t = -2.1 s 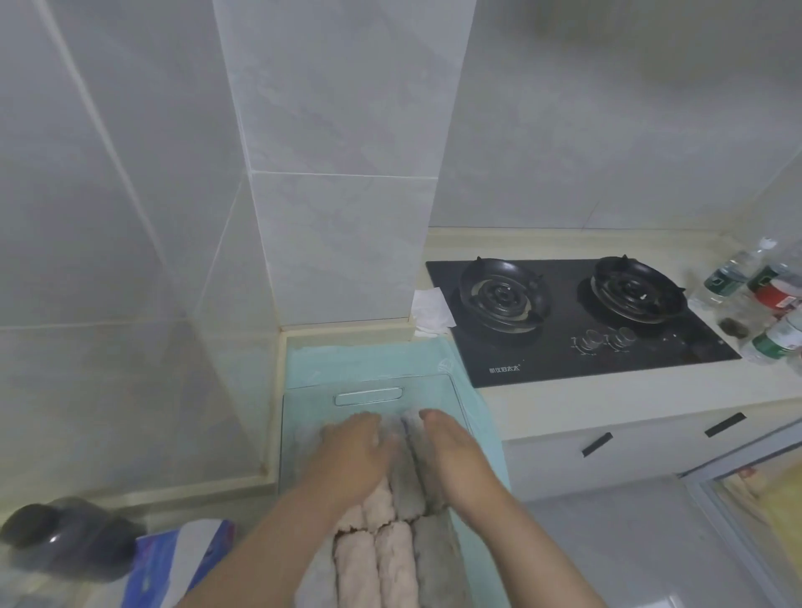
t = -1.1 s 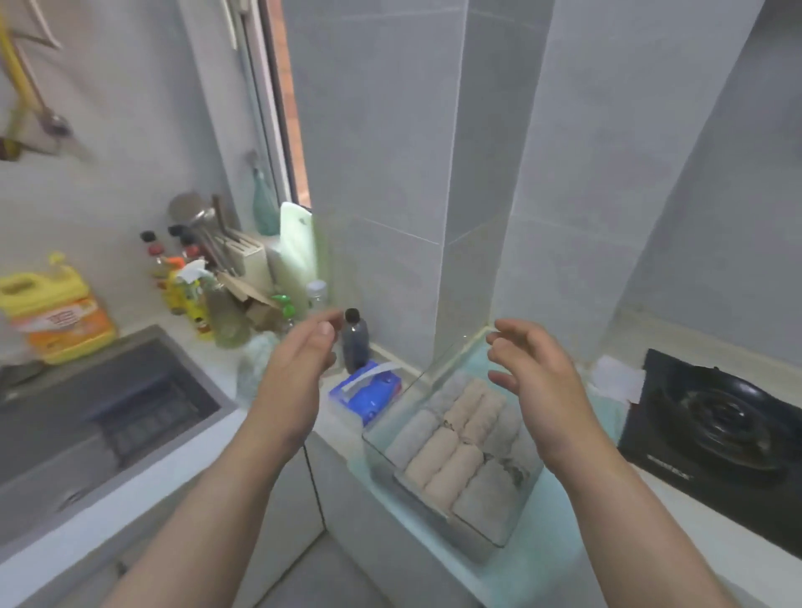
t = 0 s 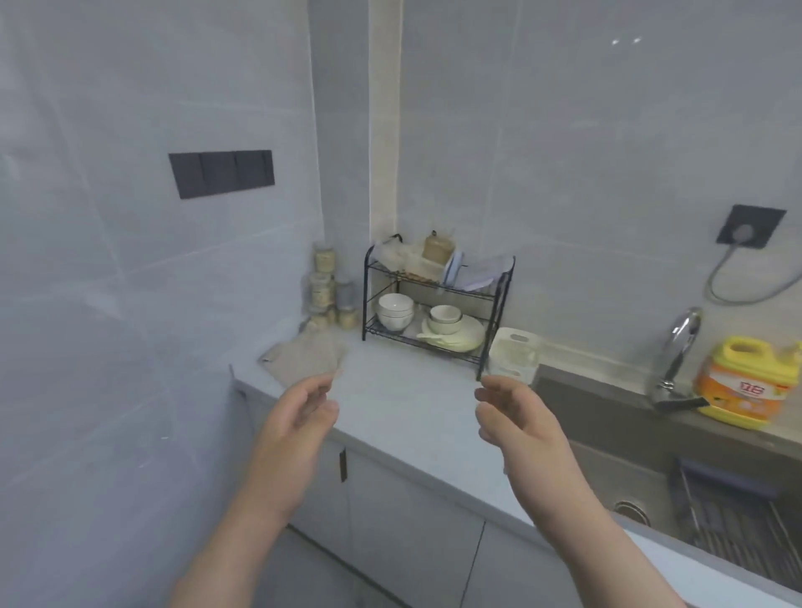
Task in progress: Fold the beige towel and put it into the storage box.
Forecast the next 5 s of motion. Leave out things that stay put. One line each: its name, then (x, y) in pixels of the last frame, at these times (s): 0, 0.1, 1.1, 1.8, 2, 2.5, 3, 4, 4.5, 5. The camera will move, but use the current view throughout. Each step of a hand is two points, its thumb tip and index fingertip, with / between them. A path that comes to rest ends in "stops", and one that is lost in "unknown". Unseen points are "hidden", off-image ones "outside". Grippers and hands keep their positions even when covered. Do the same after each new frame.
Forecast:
beige textured towel: (302, 357) (302, 357) (302, 357) (308, 355) (312, 367) (353, 386) (371, 392) (379, 374) (369, 386) (372, 399)
left hand: (334, 402)/(339, 374) (328, 387)/(327, 365) (300, 278)/(303, 275) (307, 344)/(307, 347) (305, 360)/(308, 358) (322, 401)/(336, 382) (337, 394)/(350, 385) (364, 340)/(366, 340) (325, 380)/(329, 370) (323, 394)/(321, 397)
right hand: (476, 404)/(474, 379) (452, 387)/(451, 366) (374, 280)/(372, 277) (342, 333)/(350, 336) (341, 345)/(341, 347) (375, 367)/(394, 356) (381, 399)/(405, 376) (436, 364)/(433, 361) (412, 408)/(408, 408) (402, 428)/(403, 432)

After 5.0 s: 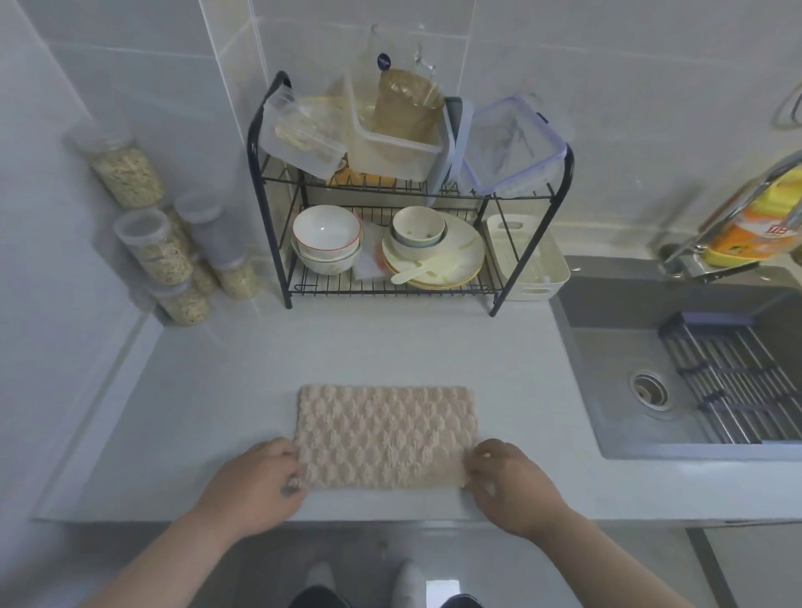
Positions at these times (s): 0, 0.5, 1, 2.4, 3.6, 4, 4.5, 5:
beige textured towel: (386, 436) (386, 433) (391, 427) (341, 432) (364, 435) (366, 432) (372, 440) (373, 441)
left hand: (304, 483)/(298, 482) (337, 440)/(332, 386) (381, 400)/(397, 393) (317, 417)/(313, 388) (338, 421)/(318, 380) (332, 428)/(333, 365) (314, 446)/(331, 438) (351, 491)/(349, 453)
right hand: (475, 481)/(467, 475) (439, 426)/(445, 389) (459, 405)/(460, 409) (359, 417)/(360, 377) (388, 406)/(409, 391) (394, 413)/(395, 390) (412, 442)/(399, 420) (404, 450)/(400, 435)

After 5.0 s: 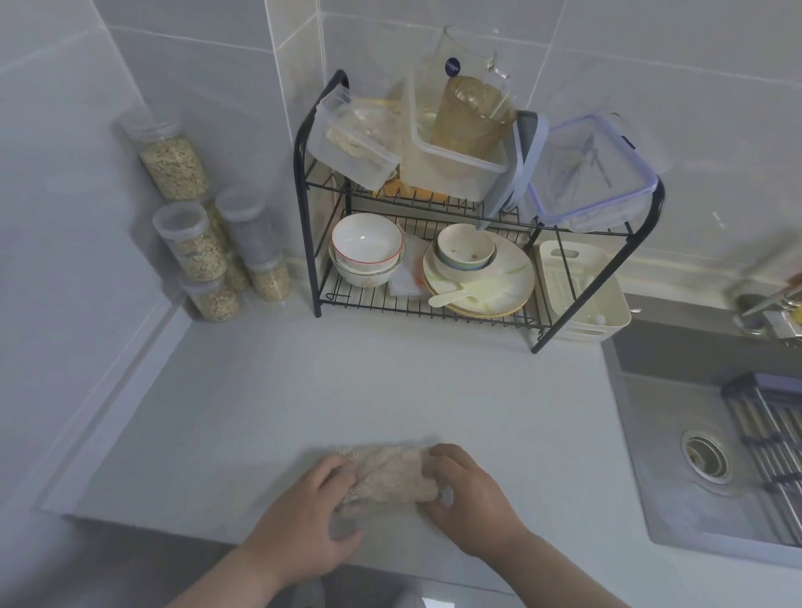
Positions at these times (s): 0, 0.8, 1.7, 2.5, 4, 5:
beige textured towel: (388, 476) (380, 469) outside hidden hidden hidden
left hand: (358, 537)/(361, 492) (377, 496)/(351, 451) outside unknown
right hand: (421, 499)/(419, 478) (397, 482)/(415, 434) outside unknown

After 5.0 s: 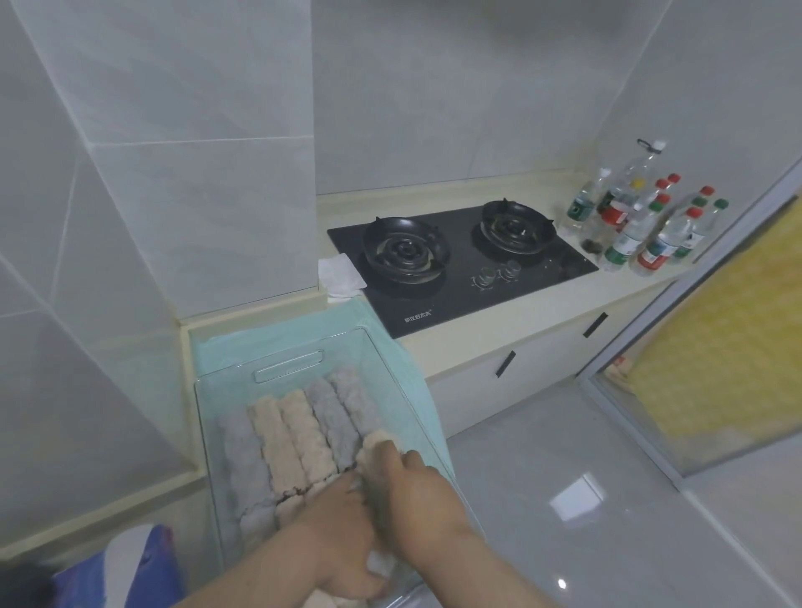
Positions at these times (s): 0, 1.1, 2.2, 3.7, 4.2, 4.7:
beige textured towel: (375, 461) (375, 494) (406, 484) stops
left hand: (386, 573)/(389, 532) (388, 557)/(388, 510) (335, 568)/(326, 524) (286, 458)/(269, 461) unknown
right hand: (397, 555)/(389, 476) (381, 442)/(361, 473) (345, 529)/(334, 525) unknown

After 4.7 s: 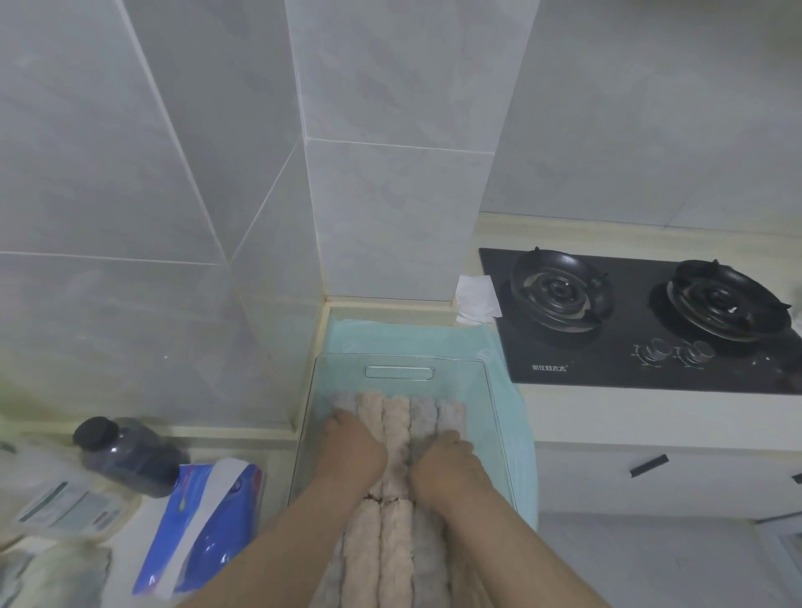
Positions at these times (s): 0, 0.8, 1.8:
left hand: (359, 448)/(350, 412) (370, 602)/(356, 515) (388, 590)/(358, 528)
right hand: (423, 464)/(451, 437) (430, 590)/(420, 580) (418, 569)/(435, 537)

